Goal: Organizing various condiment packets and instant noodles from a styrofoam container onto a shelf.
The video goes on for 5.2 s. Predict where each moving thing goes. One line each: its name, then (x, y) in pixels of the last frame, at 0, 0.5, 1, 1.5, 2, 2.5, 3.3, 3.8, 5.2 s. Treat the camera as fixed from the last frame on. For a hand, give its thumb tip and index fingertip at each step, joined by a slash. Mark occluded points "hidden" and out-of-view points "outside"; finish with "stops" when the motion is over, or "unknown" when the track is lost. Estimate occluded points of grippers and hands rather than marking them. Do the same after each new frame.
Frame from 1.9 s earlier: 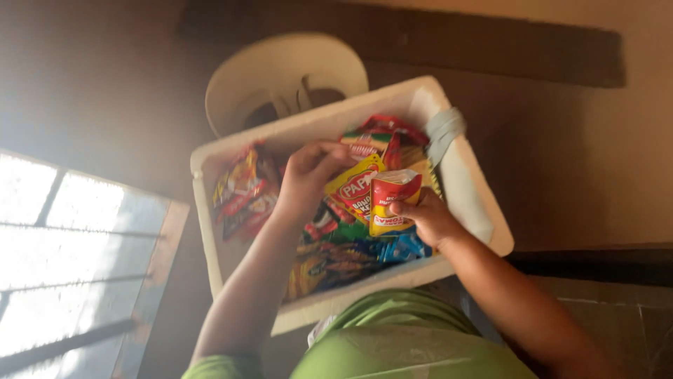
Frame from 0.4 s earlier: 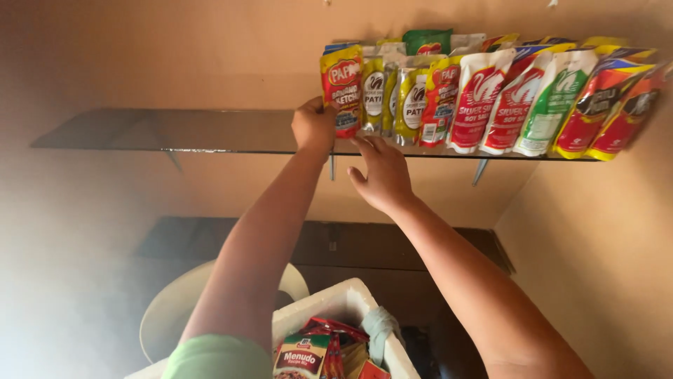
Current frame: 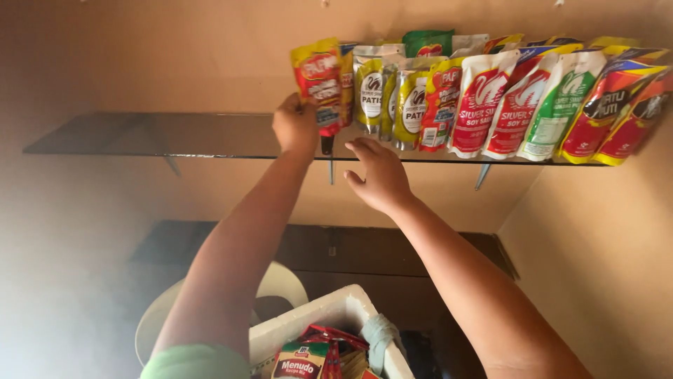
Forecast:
Papa banana ketchup pouch: (320, 86) (332, 89) (359, 99) (354, 110) stops
yellow Mang Tomas sauce pouch: hidden hidden hidden outside outside outside (357, 318) (355, 187) hidden
left hand: (317, 101)/(314, 105) (321, 103)/(320, 107) (346, 108)/(345, 106) (342, 136)/(329, 107) (320, 376)/(323, 368) outside (339, 342)/(335, 325) (346, 213)/(336, 200) (317, 201)/(318, 185)
right hand: (347, 174)/(349, 144) (345, 176)/(345, 154) (345, 178)/(344, 156) (363, 189)/(358, 175) (346, 361)/(341, 345) outside/(348, 376) (366, 299)/(365, 295) (367, 161)/(361, 158) (386, 242)/(382, 235)

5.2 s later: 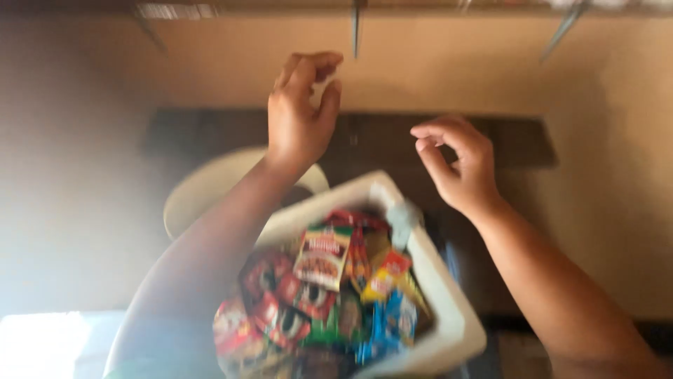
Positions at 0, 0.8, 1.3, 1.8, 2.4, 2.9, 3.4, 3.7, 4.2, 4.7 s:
yellow Mang Tomas sauce pouch: (386, 276) (370, 253) (370, 230) (372, 174) outside outside hidden hidden hidden hidden
Menudo recipe mix packet: (323, 257) (323, 257) (323, 257) (323, 257) (323, 257) (323, 257) (323, 257) (313, 242) (303, 227) (305, 238)
strip of red Nescafe sachets: (294, 311) (294, 311) (294, 311) (294, 311) (294, 311) (294, 311) (294, 311) (294, 311) (294, 311) (250, 285)
left hand: (333, 86)/(335, 61) (344, 279)/(349, 266) (351, 245)/(338, 221) (368, 186)/(365, 184) outside outside (391, 33)/outside (354, 199)/(355, 192) (328, 284)/(325, 261) (321, 292)/(313, 266)
right hand: (420, 140)/(417, 131) (387, 248)/(379, 241) (385, 238)/(389, 231) (392, 186)/(389, 174) (437, 8)/outside (420, 33)/(427, 1) (423, 65)/(427, 40) (367, 187)/(364, 173) (361, 282)/(358, 265) (368, 277)/(367, 264)

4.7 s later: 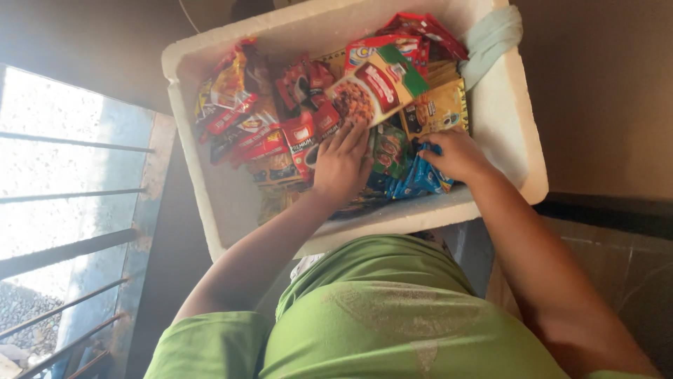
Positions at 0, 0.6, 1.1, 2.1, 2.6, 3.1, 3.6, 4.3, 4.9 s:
Menudo recipe mix packet: (375, 88) (372, 153) (346, 174) stops
red Xtra Big noodle pack: (227, 84) (227, 84) (222, 111) (337, 126) (330, 117) (388, 123) (489, 15) hidden hidden
strip of red Nescafe sachets: (310, 135) (306, 179) (326, 204) stops
left hand: (370, 162)/(365, 131) (382, 194)/(376, 194) (246, 125)/(243, 115) (306, 130)/(297, 119) (273, 91)/(304, 83) (298, 72)/(299, 75) (359, 26)/(359, 6) outside outside
right hand: (420, 155)/(421, 141) (412, 146)/(404, 128) (402, 140)/(399, 126) (368, 121)/(356, 107) (394, 111)/(379, 91) (459, 87)/(451, 71) outside outside outside

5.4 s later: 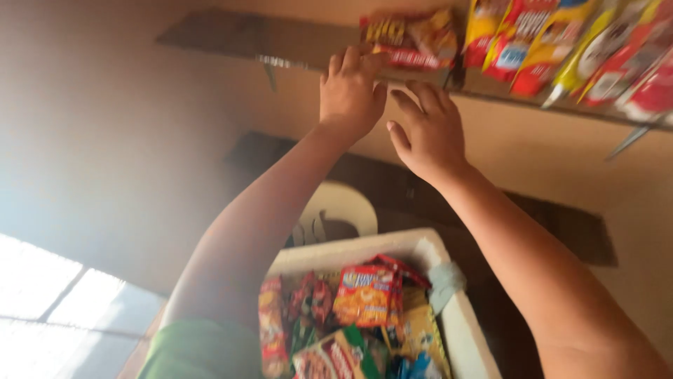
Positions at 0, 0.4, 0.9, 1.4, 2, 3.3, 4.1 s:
red Xtra Big noodle pack: (273, 324) (273, 324) (264, 290) (327, 283) (342, 269) (407, 13) (419, 20)
left hand: (376, 88)/(384, 57) (311, 248)/(312, 233) (284, 318)/(286, 302) (308, 336)/(294, 311) (274, 260)/(285, 259) (368, 33)/(364, 21) (382, 33)/(379, 32)
right hand: (391, 125)/(394, 91) (354, 249)/(350, 230) (323, 317)/(321, 308) (351, 286)/(343, 281) (366, 288)/(359, 268) (423, 70)/(440, 16) (452, 56)/(449, 31)

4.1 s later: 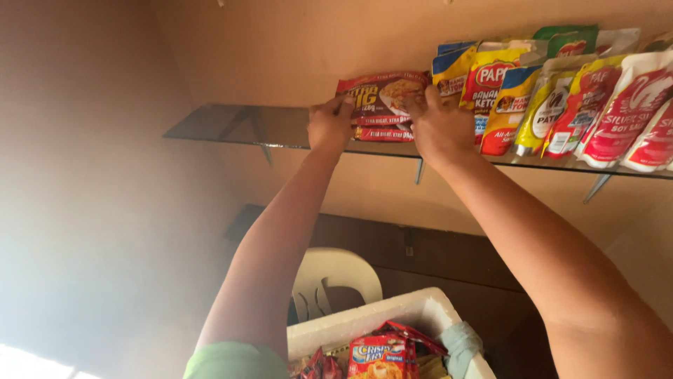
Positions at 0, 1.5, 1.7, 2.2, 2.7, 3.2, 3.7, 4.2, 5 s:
red Xtra Big noodle pack: (382, 98) hidden hidden hidden hidden hidden hidden (346, 132) (346, 132)
red Xtra Big noodle pack: hidden (257, 377) (254, 375) (329, 367) (325, 340) (338, 345) outside (358, 276) (353, 79)
left hand: (353, 103)/(350, 101) outside outside/(278, 378) outside (281, 343)/(286, 336) (348, 376)/(351, 367) (340, 363)/(316, 347) (328, 329)/(331, 304) (321, 87)/(325, 90)
right hand: (418, 120)/(412, 100) outside (323, 373)/(317, 377) (351, 352)/(339, 356) (365, 334)/(351, 327) outside/(333, 340) (347, 376)/(350, 361) (393, 265)/(389, 266) (381, 127)/(384, 77)

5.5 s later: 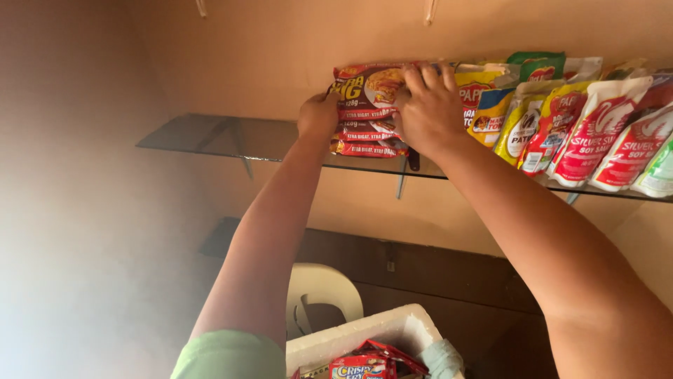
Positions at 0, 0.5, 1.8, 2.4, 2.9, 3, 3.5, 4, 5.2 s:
bunch of red Crispy Fry packets: (362, 370) (362, 370) (362, 370) (362, 370) (339, 340) (332, 342) outside outside outside
left hand: (338, 92)/(330, 96) (337, 95)/(342, 98) outside/(306, 374) outside/(330, 365) (347, 373)/(344, 337) (344, 370)/(338, 343) outside outside/(324, 372) outside
right hand: (400, 113)/(402, 93) (388, 135)/(391, 94) outside/(322, 369) outside outside outside (387, 376)/outside outside/(362, 370) outside/(375, 378)

